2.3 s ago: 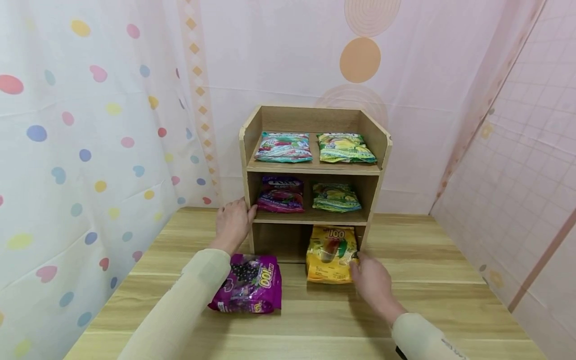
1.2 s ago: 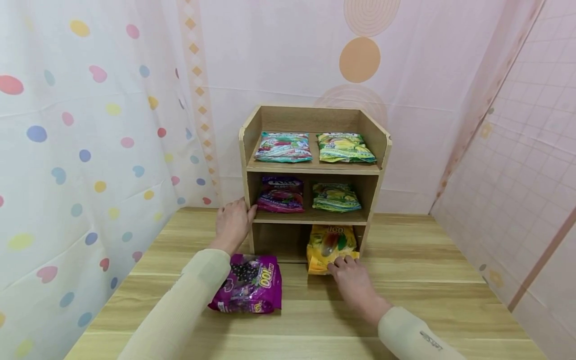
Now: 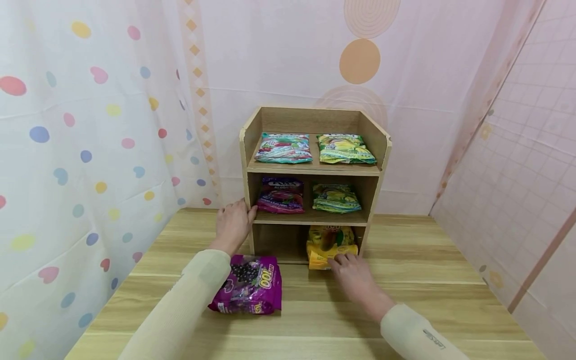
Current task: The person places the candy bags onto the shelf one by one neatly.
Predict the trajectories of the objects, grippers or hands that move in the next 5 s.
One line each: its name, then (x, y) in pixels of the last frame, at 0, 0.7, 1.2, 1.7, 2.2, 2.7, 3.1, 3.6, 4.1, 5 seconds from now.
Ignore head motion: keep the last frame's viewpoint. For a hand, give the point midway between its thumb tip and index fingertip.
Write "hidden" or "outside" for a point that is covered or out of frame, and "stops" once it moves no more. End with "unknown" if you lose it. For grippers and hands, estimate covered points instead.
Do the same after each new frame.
left hand: (239, 210) (239, 210) (239, 210) (239, 209) (239, 210) (239, 210) (239, 210) (239, 210) (238, 215) (233, 267)
right hand: (319, 263) (318, 271) (318, 269) (318, 269) (327, 257) (351, 233) (356, 214) (354, 224) stops

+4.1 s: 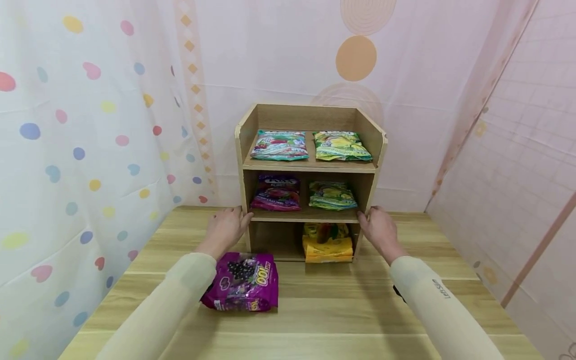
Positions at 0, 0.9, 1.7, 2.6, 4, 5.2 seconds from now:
large purple candy bag: (243, 282) (245, 284) (253, 290) (264, 273) (276, 253) (277, 244)
left hand: (234, 213) (229, 264) (231, 266) (236, 251) (261, 265) (266, 259)

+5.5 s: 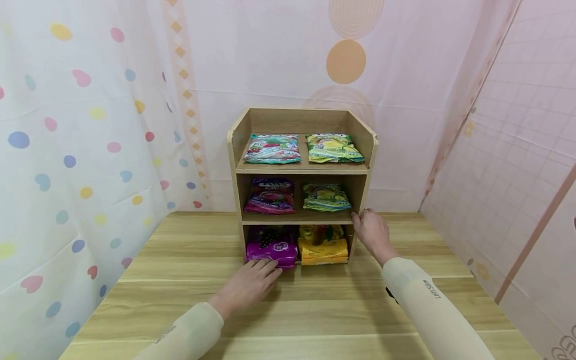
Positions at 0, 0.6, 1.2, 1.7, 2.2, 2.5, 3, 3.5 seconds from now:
left hand: (265, 274) (265, 275) (266, 271) (266, 268) (263, 274) (262, 273) (262, 264) (295, 287)

